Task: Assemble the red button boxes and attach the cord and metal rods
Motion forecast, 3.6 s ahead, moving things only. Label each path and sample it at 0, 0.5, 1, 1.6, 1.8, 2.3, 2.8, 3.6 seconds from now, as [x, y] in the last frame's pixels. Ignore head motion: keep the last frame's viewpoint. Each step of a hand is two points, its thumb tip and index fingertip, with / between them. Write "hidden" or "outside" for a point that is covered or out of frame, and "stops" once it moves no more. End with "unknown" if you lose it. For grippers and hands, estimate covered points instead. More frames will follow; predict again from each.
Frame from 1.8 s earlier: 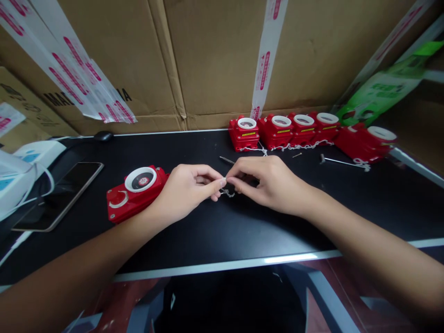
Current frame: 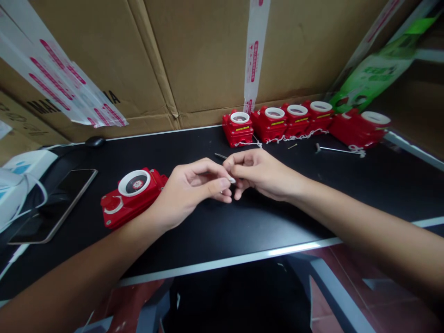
short white knotted cord: [231, 180] [217, 168] [219, 168] [218, 173] [206, 194] [210, 195] [210, 195] [222, 187]
left hand: [234, 181]/[229, 180] [221, 168]/[219, 172] [225, 169]/[224, 171] [226, 173]/[226, 175] [223, 171]/[225, 177] [223, 170]/[223, 174] [226, 173]/[224, 177] [212, 162]/[217, 170]

